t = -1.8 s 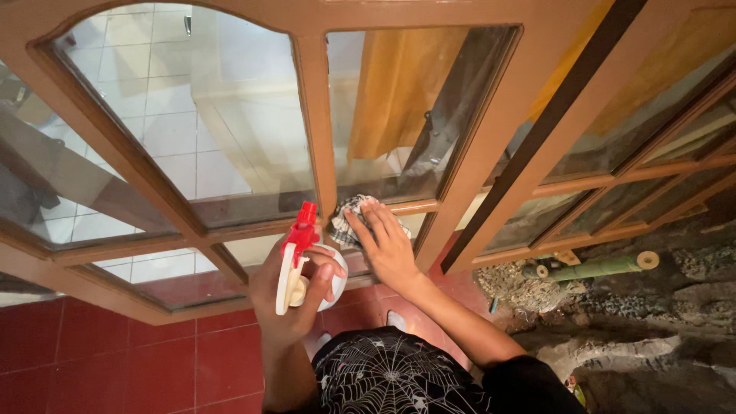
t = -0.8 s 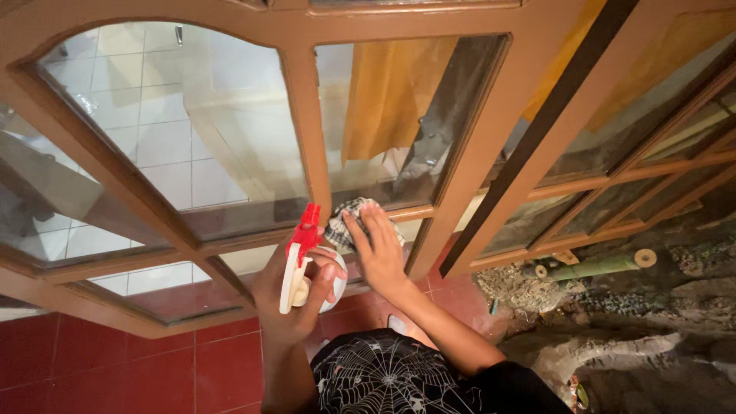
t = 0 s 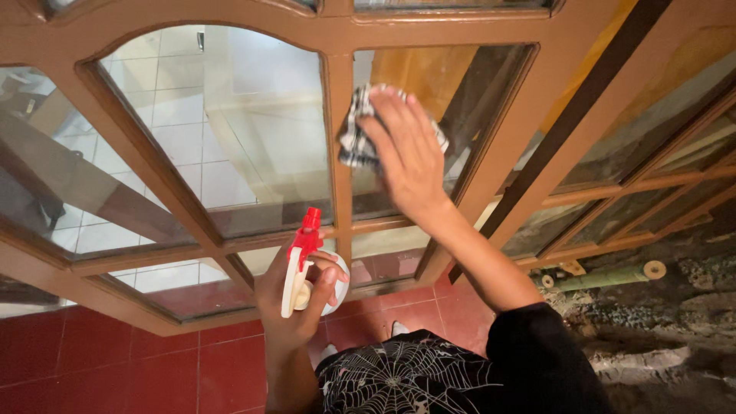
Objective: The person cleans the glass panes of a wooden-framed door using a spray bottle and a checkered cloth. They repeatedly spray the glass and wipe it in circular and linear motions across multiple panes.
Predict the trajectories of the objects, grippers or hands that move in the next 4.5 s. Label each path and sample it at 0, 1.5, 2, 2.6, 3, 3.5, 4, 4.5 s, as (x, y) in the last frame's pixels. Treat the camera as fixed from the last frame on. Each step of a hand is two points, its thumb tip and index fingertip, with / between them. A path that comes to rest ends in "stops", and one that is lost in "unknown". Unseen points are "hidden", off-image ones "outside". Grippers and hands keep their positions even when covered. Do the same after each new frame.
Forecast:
white spray bottle with red nozzle: (312, 271) (317, 268) (323, 268) (323, 270) (321, 270) (321, 269) stops
black-and-white checkered cloth: (379, 127) (372, 100) (430, 98) (397, 100) (371, 104) (443, 93) (423, 142) (459, 81)
left hand: (329, 269)/(319, 236) (336, 267)/(324, 232) (342, 267)/(332, 232) (341, 269)/(328, 233) (338, 268)/(329, 234) (339, 268)/(327, 233) (345, 267)/(334, 236) (344, 268)/(337, 236)
right hand: (378, 143)/(365, 115) (391, 111)/(366, 76) (434, 116)/(440, 76) (416, 114)/(403, 75) (381, 113)/(364, 85) (448, 108)/(455, 70) (403, 166)/(431, 130) (450, 102)/(468, 64)

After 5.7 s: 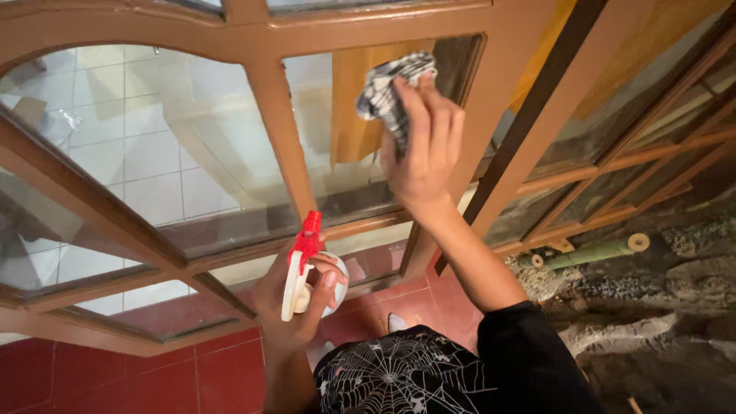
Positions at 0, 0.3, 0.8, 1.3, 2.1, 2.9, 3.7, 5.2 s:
white spray bottle with red nozzle: (309, 274) (302, 277) (302, 277) (318, 278) (351, 294) (359, 296) (349, 297) (314, 302)
black-and-white checkered cloth: (394, 92) (331, 92) (353, 178) (350, 219) (405, 248) (404, 245) (399, 245) (395, 221)
left hand: (330, 271)/(320, 238) (323, 273)/(309, 238) (320, 275)/(308, 243) (334, 276)/(324, 244) (367, 297)/(357, 268) (373, 299)/(367, 281) (364, 299)/(357, 275) (329, 293)/(320, 266)
right hand: (392, 116)/(403, 80) (350, 118)/(327, 82) (365, 195)/(346, 175) (357, 241)/(345, 217) (432, 229)/(401, 227) (418, 231)/(399, 232) (412, 232)/(394, 228) (397, 222)/(403, 193)

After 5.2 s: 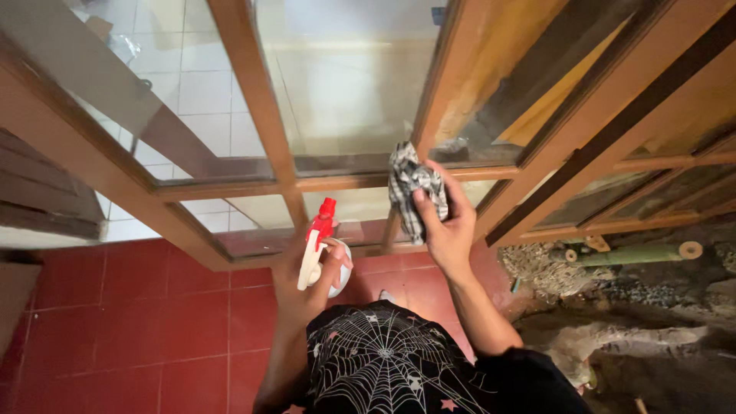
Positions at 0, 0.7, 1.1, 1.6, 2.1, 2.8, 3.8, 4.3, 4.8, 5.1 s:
white spray bottle with red nozzle: (323, 255) (305, 255) (303, 250) (291, 247) (297, 243) (304, 243) (317, 238) (313, 243) (303, 240) (294, 242)
black-and-white checkered cloth: (415, 192) (401, 60) (375, 131) (364, 52) (357, 154) (396, 22) (428, 80) (423, 123) (409, 126) (408, 21)
left hand: (338, 249)/(334, 223) (321, 251)/(320, 224) (318, 247)/(315, 217) (305, 243)/(301, 211) (312, 242)/(309, 212) (319, 241)/(317, 210) (331, 237)/(330, 209) (327, 241)/(327, 213) (319, 239)/(319, 211) (310, 240)/(308, 211)
right hand: (418, 194)/(429, 166) (415, 99)/(409, 54) (391, 150)/(373, 125) (388, 83)/(360, 46) (367, 168)/(345, 147) (419, 51)/outside (437, 117)/(442, 71) (432, 150)/(433, 119) (418, 149)/(416, 119) (430, 69)/(416, 8)

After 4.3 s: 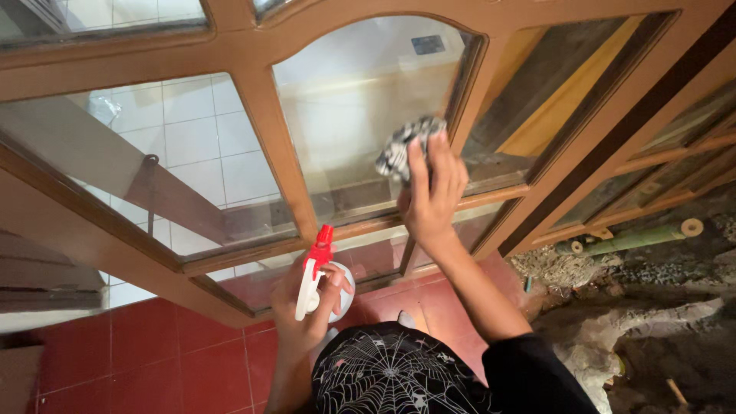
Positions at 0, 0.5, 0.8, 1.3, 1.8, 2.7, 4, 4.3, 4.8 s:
white spray bottle with red nozzle: (323, 281) (314, 279) (305, 283) (294, 288) (296, 287) (289, 284) (292, 282) (290, 279) (293, 274)
black-and-white checkered cloth: (408, 148) (396, 153) (380, 65) (337, 105) (337, 209) (330, 210) (369, 207) (368, 141) (363, 141)
left hand: (336, 276)/(332, 249) (329, 276)/(325, 248) (321, 278)/(313, 250) (307, 281)/(300, 254) (310, 282)/(302, 252) (306, 279)/(297, 252) (306, 277)/(299, 253) (304, 273)/(295, 248) (307, 268)/(297, 237)
right hand: (421, 171)/(417, 143) (407, 173)/(401, 146) (407, 102)/(386, 54) (358, 132)/(332, 101) (353, 220)/(328, 205) (343, 227)/(325, 206) (379, 220)/(364, 202) (387, 158)/(367, 136) (378, 161)/(362, 137)

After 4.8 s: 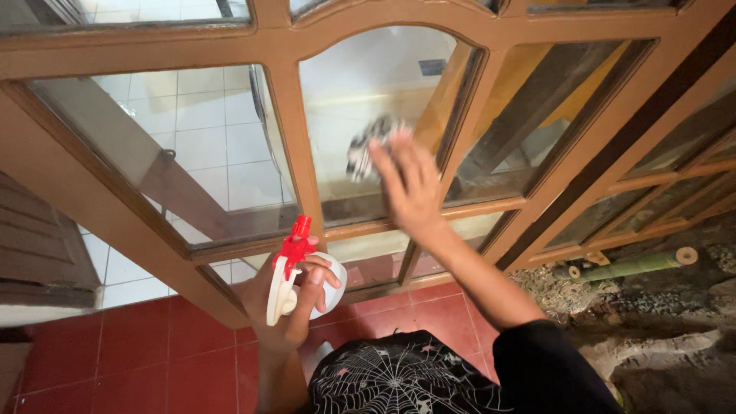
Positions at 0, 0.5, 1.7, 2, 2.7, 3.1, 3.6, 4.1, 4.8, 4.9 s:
white spray bottle with red nozzle: (302, 274) (299, 277) (299, 283) (298, 285) (330, 274) (358, 276) (364, 294) (354, 273) (392, 277) (402, 279)
black-and-white checkered cloth: (376, 148) (365, 174) (348, 185) (386, 77) (402, 179) (401, 211) (369, 231) (339, 215) (308, 211) (303, 213)
left hand: (316, 269)/(307, 238) (310, 271)/(302, 241) (312, 276)/(306, 250) (311, 278)/(306, 250) (341, 271)/(340, 247) (374, 274)/(373, 258) (375, 296)/(378, 271) (354, 258)/(348, 230) (351, 265)/(335, 231) (342, 244)/(331, 234)
right hand: (389, 168)/(376, 144) (378, 185)/(360, 168) (359, 196)/(341, 177) (411, 111)/(391, 71) (411, 202)/(404, 173) (412, 215)/(409, 189) (389, 231)/(376, 211) (367, 312)/(370, 222) (397, 304)/(390, 211) (409, 310)/(400, 213)

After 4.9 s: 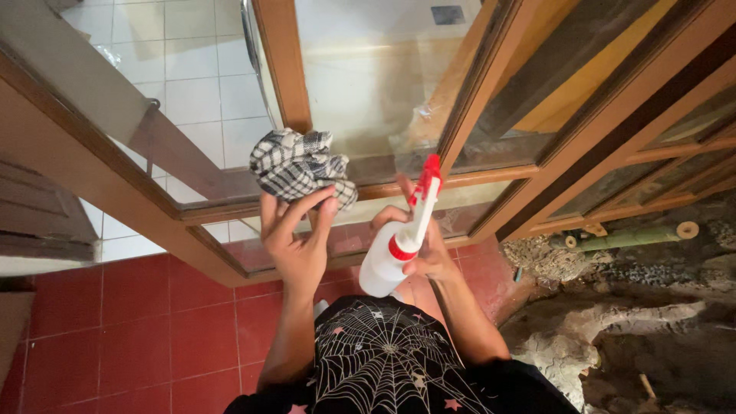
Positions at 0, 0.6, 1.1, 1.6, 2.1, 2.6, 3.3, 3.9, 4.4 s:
white spray bottle with red nozzle: (399, 241) (414, 212) (405, 207) (432, 206) (424, 207) (423, 196) (445, 203) stops
black-and-white checkered cloth: (299, 167) (353, 183) (351, 193) (381, 195) (363, 208) (348, 59) (343, 51) (338, 158) (340, 187)
left hand: (338, 202)/(327, 190) (411, 272)/(371, 205) (402, 241)/(361, 205) (389, 244)/(366, 217) (364, 223)/(352, 199) (333, 106)/(342, 69) (326, 102)/(335, 50) (341, 186)/(338, 159) (344, 210)/(338, 186)
right hand: (404, 271)/(401, 175) (414, 236)/(424, 146) (379, 235)/(423, 155) (421, 201)/(434, 147) (412, 212)/(411, 154) (413, 195)/(416, 136) (437, 204)/(430, 149) (439, 202)/(428, 152) (440, 197)/(444, 151)

